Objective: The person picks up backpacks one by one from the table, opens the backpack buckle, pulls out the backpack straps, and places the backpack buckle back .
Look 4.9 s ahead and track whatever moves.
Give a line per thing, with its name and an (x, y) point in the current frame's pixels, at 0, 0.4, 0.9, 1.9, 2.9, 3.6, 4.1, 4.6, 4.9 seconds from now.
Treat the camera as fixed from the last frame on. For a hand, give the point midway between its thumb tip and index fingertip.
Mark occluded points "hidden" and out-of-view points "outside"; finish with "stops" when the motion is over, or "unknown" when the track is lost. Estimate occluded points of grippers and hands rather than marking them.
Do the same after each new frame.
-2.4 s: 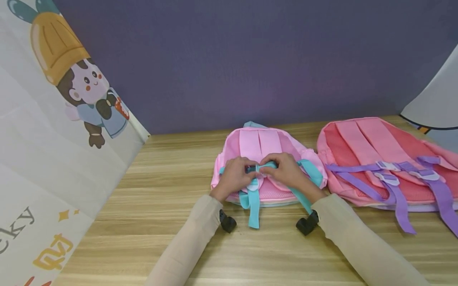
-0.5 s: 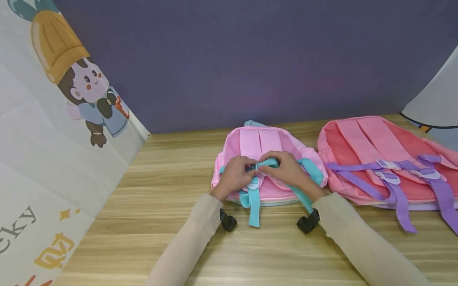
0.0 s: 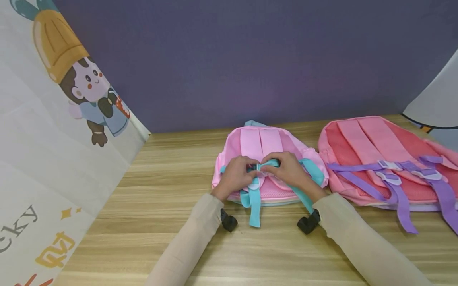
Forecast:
teal chest strap with white buckle on small pink backpack: (265, 164) (264, 165) (264, 165) (265, 164) (266, 164) (272, 166) (273, 166) stops
right hand: (263, 167) (264, 167) (267, 165) (263, 167) (269, 160) (275, 153) (283, 148) (290, 145) (293, 142)

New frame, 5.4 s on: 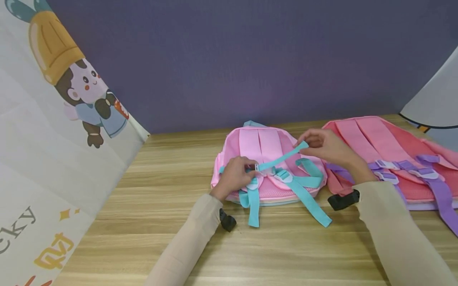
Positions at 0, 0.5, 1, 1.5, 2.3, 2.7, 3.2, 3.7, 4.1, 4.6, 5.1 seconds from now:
teal chest strap with white buckle on small pink backpack: (276, 162) (274, 171) (274, 172) (272, 172) (263, 172) stops
right hand: (302, 148) (306, 166) (307, 173) (290, 170) (261, 174) (260, 173) (261, 174) (262, 174) (263, 174) (265, 174) (268, 174)

